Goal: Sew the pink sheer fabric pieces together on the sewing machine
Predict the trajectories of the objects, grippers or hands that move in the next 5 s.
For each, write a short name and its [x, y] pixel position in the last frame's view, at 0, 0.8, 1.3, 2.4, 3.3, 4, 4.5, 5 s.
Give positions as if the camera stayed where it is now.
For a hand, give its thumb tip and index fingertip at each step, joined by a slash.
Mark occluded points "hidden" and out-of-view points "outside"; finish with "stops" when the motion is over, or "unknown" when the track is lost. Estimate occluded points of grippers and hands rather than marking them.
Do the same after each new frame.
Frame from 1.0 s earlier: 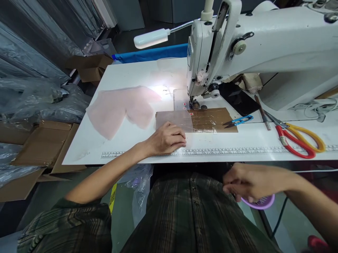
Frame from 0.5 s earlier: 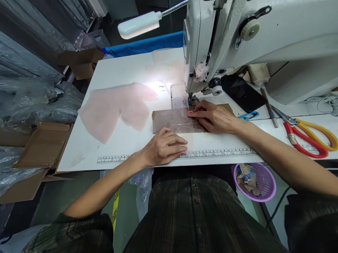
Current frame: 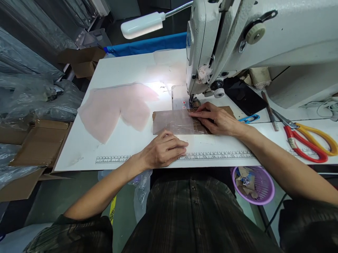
left hand: [184, 155]/[186, 154] [185, 156]/[187, 154] [186, 149]/[187, 149] [186, 154]/[186, 154] [187, 118]/[188, 110] [187, 117]/[188, 108] [187, 116]/[188, 109] [187, 118]/[190, 107]
right hand: [199, 119]/[188, 117] [200, 122]/[189, 120] [196, 127]/[191, 124] [204, 125]/[192, 123] [199, 124]/[189, 123] [199, 124]/[189, 121] [199, 124]/[189, 119] [199, 123]/[189, 117]

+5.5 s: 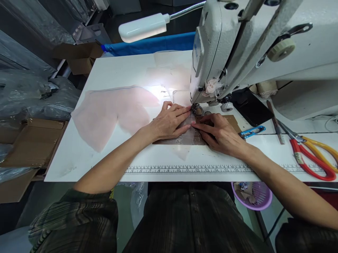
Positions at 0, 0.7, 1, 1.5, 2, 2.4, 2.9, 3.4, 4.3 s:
pink sheer fabric piece: [178, 138] [180, 135] [180, 136] [181, 129] [181, 127] [180, 119] [180, 115] [180, 113] [180, 110]
left hand: [190, 126]/[193, 115] [189, 126]/[193, 115] [190, 127]/[192, 116] [189, 133]/[192, 127] [190, 130]/[191, 123] [190, 136]/[189, 136] [191, 132]/[190, 132] [192, 133]/[190, 132] [191, 127]/[191, 130]
right hand: [201, 133]/[191, 125] [201, 133]/[191, 126] [201, 134]/[191, 127] [201, 133]/[191, 125] [200, 131]/[192, 123] [200, 132]/[191, 124] [199, 131]/[192, 120] [200, 132]/[192, 122] [206, 124]/[199, 122]

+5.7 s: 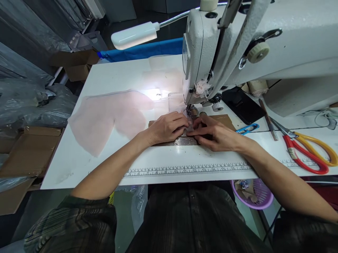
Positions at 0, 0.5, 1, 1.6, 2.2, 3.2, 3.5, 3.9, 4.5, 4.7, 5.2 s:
pink sheer fabric piece: [175, 110] [175, 108] [175, 108] [176, 108] [174, 108] [174, 108] [174, 108] [173, 106] [174, 105] [174, 104] [173, 100]
left hand: [184, 127]/[188, 129] [186, 128]/[188, 128] [188, 132]/[187, 132] [188, 131]/[186, 132] [188, 127]/[190, 127] [187, 131]/[186, 131] [185, 136]/[187, 134] [184, 136]/[188, 133] [183, 133]/[188, 126] [183, 133]/[188, 124] [183, 133]/[187, 118]
right hand: [198, 137]/[186, 136] [202, 126]/[190, 120] [201, 128]/[189, 124] [202, 125]/[190, 120] [199, 134]/[186, 131] [201, 126]/[188, 121] [200, 128]/[188, 126] [200, 128]/[188, 123] [198, 128]/[189, 121] [199, 128]/[189, 122] [200, 124]/[190, 118]

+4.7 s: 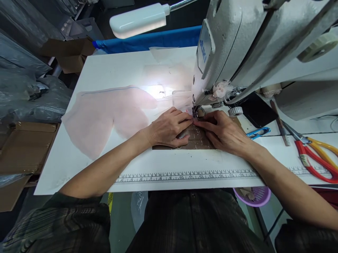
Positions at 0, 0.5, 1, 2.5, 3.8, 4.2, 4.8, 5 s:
pink sheer fabric piece: [179, 104] [179, 99] [178, 95] [171, 99] [167, 103] [173, 90] [174, 68] [175, 67]
left hand: [189, 135]/[194, 126] [189, 135]/[193, 119] [189, 133]/[192, 116] [167, 100]/[165, 98] [162, 89]/[158, 90] [167, 78]/[167, 78] [163, 62]/[166, 64] [167, 84]/[166, 86]
right hand: [206, 131]/[195, 123] [208, 127]/[196, 119] [210, 117]/[210, 120] unknown

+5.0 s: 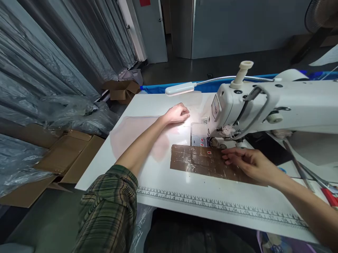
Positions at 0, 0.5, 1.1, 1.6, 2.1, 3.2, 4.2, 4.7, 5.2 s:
left hand: [188, 116]/[187, 118] [138, 122]/[137, 115] [128, 127]/[127, 123] [129, 127]/[131, 126] [129, 127]/[132, 128] [128, 126]/[131, 123] [127, 125]/[130, 124] [124, 127]/[118, 115] [137, 137]/[143, 136]
right hand: [227, 156]/[220, 157] [226, 158]/[220, 155] [228, 162]/[224, 156] [227, 162]/[224, 157] [226, 160]/[220, 154] [227, 160]/[221, 156] [226, 165]/[223, 158] [226, 164]/[223, 158] [226, 170]/[219, 164]

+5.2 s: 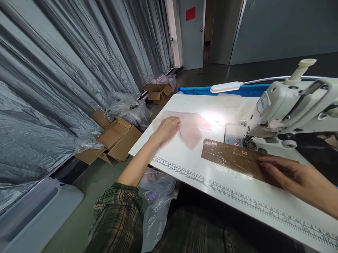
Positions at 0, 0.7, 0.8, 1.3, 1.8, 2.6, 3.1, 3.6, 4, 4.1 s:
pink sheer fabric piece: [185, 130] [222, 185] [228, 181] [243, 163] [252, 164] [225, 155] [227, 156] [225, 155] [228, 155] [228, 155]
left hand: [175, 125]/[179, 125] [222, 159]/[218, 155] [218, 153]/[214, 146] [230, 152]/[228, 149] [234, 166]/[235, 152] [224, 145]/[218, 134] [226, 163]/[228, 155] [230, 182]/[234, 178] [234, 172]/[233, 174] [235, 175]/[235, 172]
right hand: [264, 168]/[254, 164] [248, 203]/[234, 196] [259, 194]/[241, 186] [261, 157]/[266, 160] [264, 149]/[278, 161] [246, 157]/[236, 148] [251, 159]/[237, 151] [251, 159]/[236, 153] [248, 189]/[241, 171] [246, 183]/[243, 179]

